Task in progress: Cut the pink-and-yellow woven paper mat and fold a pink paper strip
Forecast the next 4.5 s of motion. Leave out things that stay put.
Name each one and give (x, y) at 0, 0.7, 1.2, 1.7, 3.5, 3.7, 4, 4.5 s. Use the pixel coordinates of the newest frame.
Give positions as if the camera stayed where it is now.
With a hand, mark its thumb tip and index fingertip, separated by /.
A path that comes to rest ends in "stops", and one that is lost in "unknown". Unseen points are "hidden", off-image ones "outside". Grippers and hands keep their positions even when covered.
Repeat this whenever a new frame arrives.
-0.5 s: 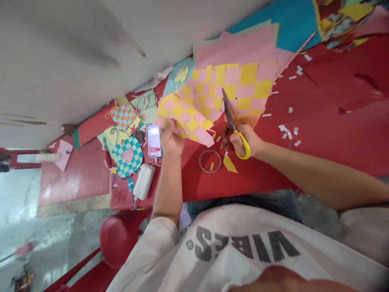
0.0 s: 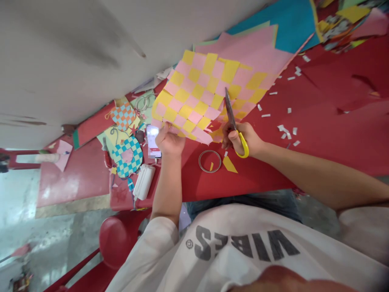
pink-and-yellow woven paper mat: (205, 94) (200, 97) (204, 91) (224, 82) (188, 100) (186, 102) stops
yellow-handled scissors: (235, 129) (234, 129) (236, 127) (243, 119) hidden hidden (227, 137) (226, 136)
left hand: (165, 119)/(169, 107) (163, 117)/(172, 109) (162, 115)/(174, 107) (168, 117)/(192, 110) (166, 116)/(165, 115) stops
right hand: (228, 136)/(226, 137) (236, 136)/(224, 138) (232, 130)/(226, 137) (237, 125)/(231, 127) unknown

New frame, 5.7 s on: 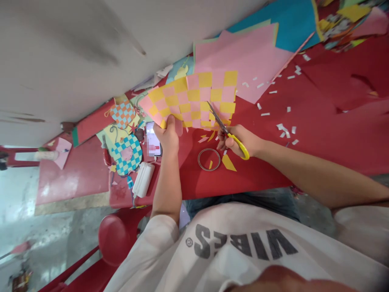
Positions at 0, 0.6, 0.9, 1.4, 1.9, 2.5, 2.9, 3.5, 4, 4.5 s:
pink-and-yellow woven paper mat: (192, 100) (196, 97) (195, 98) (188, 99) (185, 99) (185, 98) (191, 99) (209, 93) (216, 91) (208, 92)
yellow-handled scissors: (228, 131) (228, 131) (230, 130) (227, 133) (229, 130) (229, 130) (230, 129) (236, 124) stops
left hand: (172, 115)/(169, 110) (174, 114)/(172, 110) (173, 114)/(170, 109) (167, 113)/(160, 107) (165, 114)/(157, 107) (165, 115)/(158, 107) (171, 114)/(166, 107) (187, 118)/(186, 114) (191, 119)/(190, 117) (187, 118)/(184, 110)

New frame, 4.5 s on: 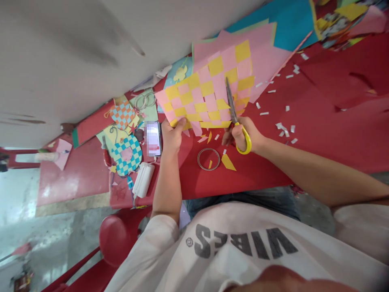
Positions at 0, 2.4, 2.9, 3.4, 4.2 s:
pink-and-yellow woven paper mat: (207, 92) (192, 107) (186, 101) (186, 101) (192, 103)
yellow-handled scissors: (236, 122) (225, 134) hidden hidden (230, 131)
left hand: (186, 118)/(183, 110) (171, 114)/(190, 109) (179, 115)/(179, 109) (180, 115)/(179, 110) (181, 117)/(180, 107)
right hand: (233, 129)/(226, 135) (217, 152)/(222, 140) unknown

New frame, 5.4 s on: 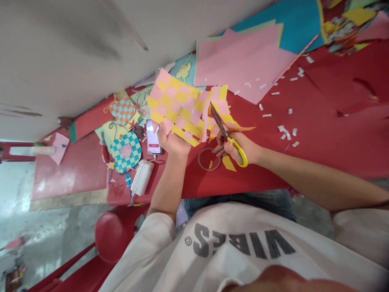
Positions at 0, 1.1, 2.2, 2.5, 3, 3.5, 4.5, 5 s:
pink-and-yellow woven paper mat: (185, 107) (182, 107) (183, 106) (185, 105) (182, 105) (183, 106) (184, 113) (188, 116)
yellow-handled scissors: (227, 137) (226, 137) (228, 137) (229, 136) (228, 137) (228, 137) (231, 152) (231, 154)
left hand: (156, 119)/(173, 100) (156, 114)/(175, 99) (158, 113)/(175, 99) (159, 113)/(175, 98) (161, 114)/(174, 101) (164, 114)/(172, 102) (165, 113)/(183, 102) (169, 112)/(186, 105)
right hand: (222, 146)/(221, 145) (217, 147)/(221, 147) (225, 144)/(221, 145) (222, 143)/(222, 145) (222, 142)/(223, 145) (222, 147)/(221, 145) (216, 160)/(221, 153) (218, 163)/(219, 155)

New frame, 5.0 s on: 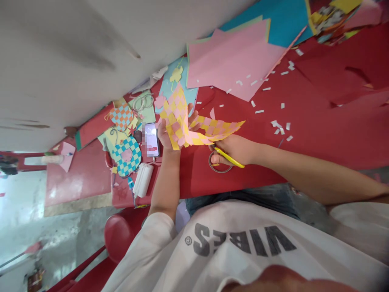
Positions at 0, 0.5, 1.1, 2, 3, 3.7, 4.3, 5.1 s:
pink-and-yellow woven paper mat: (181, 118) (182, 115) (182, 110) (181, 110) (183, 114) (180, 111) (180, 107) (179, 103)
yellow-handled scissors: (222, 152) (218, 139) (221, 133) (221, 134) (220, 134) (217, 135) stops
left hand: (162, 115)/(179, 108) (162, 115)/(175, 109) (174, 119)/(175, 109) (175, 119)/(175, 107) (176, 124)/(177, 115) (156, 114)/(168, 105) (167, 116)/(172, 107) (169, 115)/(173, 108)
right hand: (210, 162)/(213, 154) (213, 147)/(215, 148) (214, 137)/(215, 143) (217, 138)/(216, 143) (215, 139)/(218, 143) (209, 148)/(216, 145) (211, 143)/(214, 144) (214, 144)/(216, 141)

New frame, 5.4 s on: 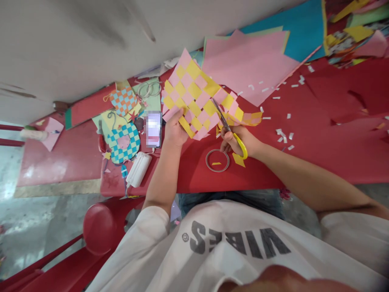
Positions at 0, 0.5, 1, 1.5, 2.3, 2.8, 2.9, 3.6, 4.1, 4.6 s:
left hand: (181, 106)/(186, 101) (182, 106)/(187, 101) (185, 108)/(192, 102) (187, 109)/(193, 106) (179, 106)/(184, 98) (179, 106)/(186, 99) (180, 107)/(187, 100) (190, 110)/(193, 106) (197, 110)/(188, 98) (199, 111)/(191, 107)
right hand: (222, 135)/(223, 139) (227, 137)/(224, 139) (223, 130)/(225, 140) (229, 132)/(225, 138) (230, 137)/(224, 140) (229, 135)/(223, 140) (228, 135)/(223, 139) (225, 129)/(226, 139) (219, 135)/(224, 139) (227, 135)/(222, 137)

